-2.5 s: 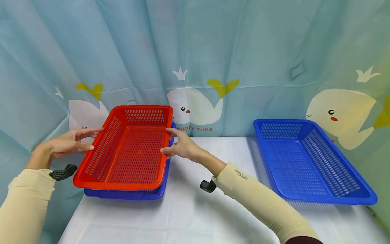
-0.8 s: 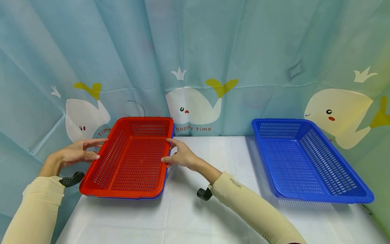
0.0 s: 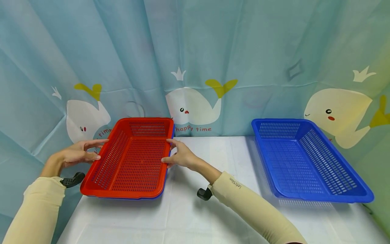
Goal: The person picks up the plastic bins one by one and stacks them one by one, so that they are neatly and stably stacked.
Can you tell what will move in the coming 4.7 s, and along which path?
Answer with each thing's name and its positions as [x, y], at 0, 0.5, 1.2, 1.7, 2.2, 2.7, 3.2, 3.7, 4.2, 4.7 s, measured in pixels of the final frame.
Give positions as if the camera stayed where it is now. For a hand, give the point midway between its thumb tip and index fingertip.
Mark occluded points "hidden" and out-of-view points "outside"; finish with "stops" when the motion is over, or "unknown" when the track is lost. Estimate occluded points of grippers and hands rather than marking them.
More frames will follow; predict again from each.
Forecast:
red perforated plastic basket: [135, 158] [136, 158] [137, 160] [137, 160] [137, 160] [136, 160] [136, 160] [136, 159] [139, 160] [146, 160]
blue perforated plastic basket: [135, 162] [135, 162] [135, 162] [135, 162] [135, 162] [136, 163] [136, 163] [137, 163] [139, 163] [146, 164]
left hand: [112, 149] [113, 149] [113, 144] [113, 145] [113, 147] [112, 149] [113, 150] [113, 150] [115, 151] [123, 152]
right hand: [171, 150] [171, 150] [171, 147] [171, 147] [170, 149] [170, 150] [171, 151] [171, 152] [174, 152] [182, 153]

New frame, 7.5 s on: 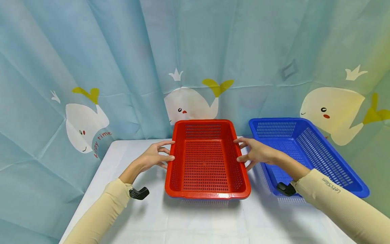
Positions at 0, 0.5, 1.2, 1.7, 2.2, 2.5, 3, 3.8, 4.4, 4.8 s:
left hand: [182, 150] [182, 150] [181, 147] [178, 129] [180, 111] [189, 105] [206, 105] [240, 105] [260, 113] [268, 119]
right hand: [243, 152] [243, 152] [242, 144] [246, 131] [253, 120] [257, 117] [268, 116] [305, 114] [322, 116] [330, 120]

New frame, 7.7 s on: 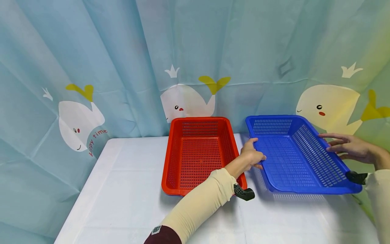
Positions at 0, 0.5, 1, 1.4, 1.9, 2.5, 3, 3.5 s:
blue perforated plastic basket: [294, 154] [295, 154] [298, 150] [300, 142] [300, 138] [298, 134] [302, 133] [305, 133]
left hand: [269, 149] [270, 148] [272, 144] [272, 136] [271, 130] [264, 127] stops
right hand: [328, 142] [328, 144] [336, 139] [339, 131] [340, 126] [337, 121] stops

